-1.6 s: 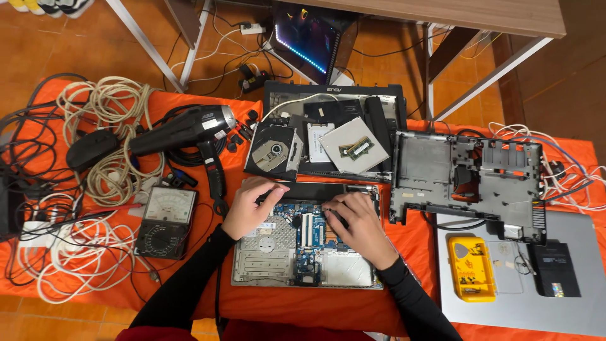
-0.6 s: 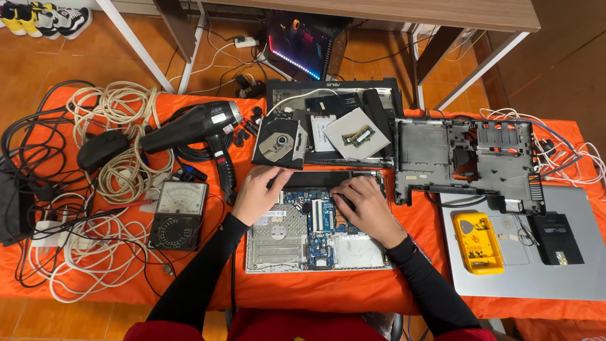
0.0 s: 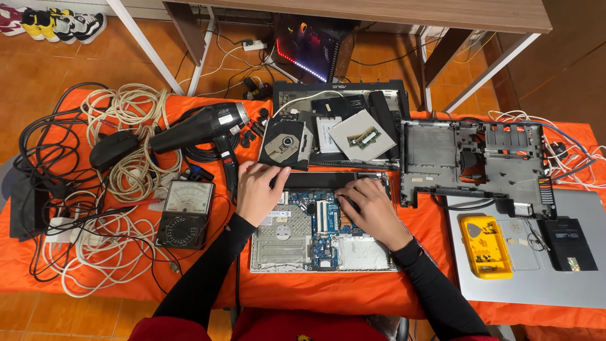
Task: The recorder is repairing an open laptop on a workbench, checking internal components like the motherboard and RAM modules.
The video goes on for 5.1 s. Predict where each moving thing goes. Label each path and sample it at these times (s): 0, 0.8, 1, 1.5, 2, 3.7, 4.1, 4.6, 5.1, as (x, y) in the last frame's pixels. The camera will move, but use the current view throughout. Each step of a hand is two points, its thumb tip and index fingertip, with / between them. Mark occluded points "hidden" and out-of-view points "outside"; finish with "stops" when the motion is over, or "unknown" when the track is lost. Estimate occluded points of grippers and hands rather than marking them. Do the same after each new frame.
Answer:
left hand: (288, 170)/(281, 174) (288, 167)/(279, 172) (288, 168)/(279, 174) (284, 166)/(282, 169) (277, 163)/(281, 159) (276, 167)/(276, 157) (278, 165)/(277, 159) stops

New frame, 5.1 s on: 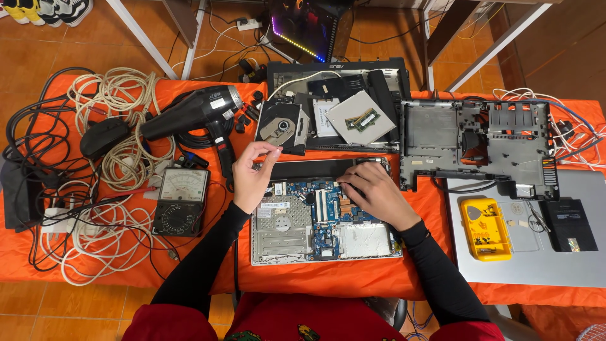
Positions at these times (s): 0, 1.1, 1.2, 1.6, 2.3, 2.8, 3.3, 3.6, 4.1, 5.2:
left hand: (278, 152)/(274, 150) (279, 153)/(275, 151) (279, 153)/(275, 151) (279, 154)/(275, 150) (272, 156)/(274, 141) (267, 155)/(272, 138) (265, 155)/(273, 140) (265, 154)/(273, 140) (256, 153)/(265, 139) (290, 202)/(290, 175)
right hand: (344, 189)/(342, 180) (343, 189)/(341, 181) (343, 189)/(341, 181) (344, 190)/(342, 181) (343, 190)/(341, 181) (344, 190)/(340, 182) (344, 191)/(341, 182) (344, 191)/(341, 182) (357, 178)/(355, 171) (380, 161)/(375, 157)

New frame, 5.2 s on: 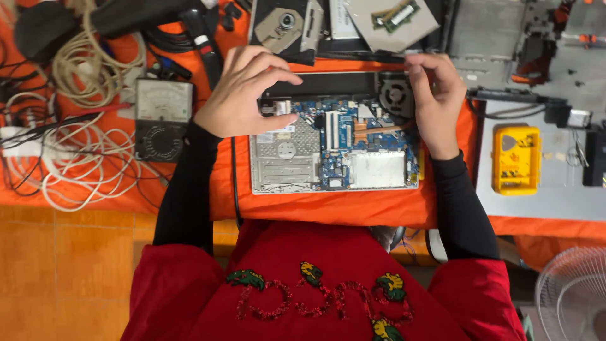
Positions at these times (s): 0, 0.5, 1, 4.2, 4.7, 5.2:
red multimeter probe: (98, 110) (98, 110) (98, 110) (98, 110) (42, 128) (318, 133)
black multimeter probe: (68, 121) (68, 121) (68, 121) (18, 144) outside (120, 137)
red translucent screwdriver: hidden (445, 151) (445, 150) (423, 155) stops
left hand: (294, 119)/(294, 83) (294, 118)/(287, 104) (293, 119)/(289, 101) (62, 142)/(17, 127) outside (288, 149)/(305, 133)
right hand: (416, 65)/(409, 59) (483, 109)/(483, 103) (449, 170)/(459, 162) unknown

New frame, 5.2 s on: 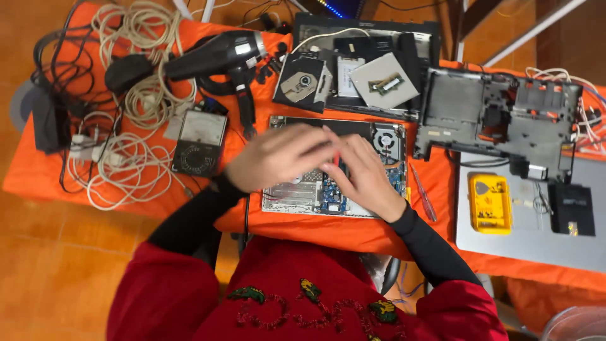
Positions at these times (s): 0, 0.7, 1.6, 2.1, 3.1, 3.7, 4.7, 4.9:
red multimeter probe: (336, 158) (374, 178) (368, 213) (364, 220) (358, 233) (352, 233) (349, 240) (347, 235)
black multimeter probe: (198, 144) (354, 149) (341, 167) (343, 169) (344, 174) (343, 170) (342, 173) (342, 176)
left hand: (318, 160)/(333, 146) (336, 150)/(339, 142) (342, 174)/(340, 165) (346, 182)/(340, 175) (342, 186)/(340, 173) stops
right hand: (323, 168)/(329, 129) (370, 154)/(365, 138) (370, 210)/(367, 208) (362, 214)/(358, 214) (351, 222)/(347, 220) (345, 223)/(345, 217) (341, 227)/(341, 223) (341, 229)/(342, 226)

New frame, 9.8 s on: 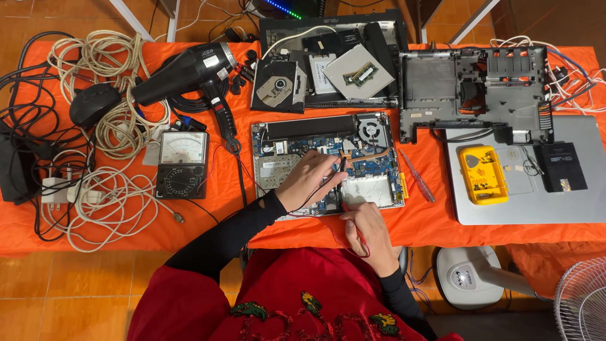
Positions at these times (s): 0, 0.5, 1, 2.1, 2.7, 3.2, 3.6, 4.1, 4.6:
red multimeter probe: (358, 230) (356, 233) (356, 231) (354, 229) (366, 222) (356, 208) stops
black multimeter probe: (342, 165) (338, 163) (340, 166) (337, 167) (329, 158) (331, 159) stops
left hand: (344, 178)/(341, 163) (341, 176)/(338, 165) (341, 179)/(336, 166) (341, 179)/(337, 167) (333, 167)/(332, 156) (333, 169)/(329, 156) stops
right hand: (350, 219)/(346, 216) (348, 225)/(343, 220) (350, 220)/(345, 217) (349, 221)/(344, 218) (362, 219)/(356, 217) (351, 204)/(343, 199) stops

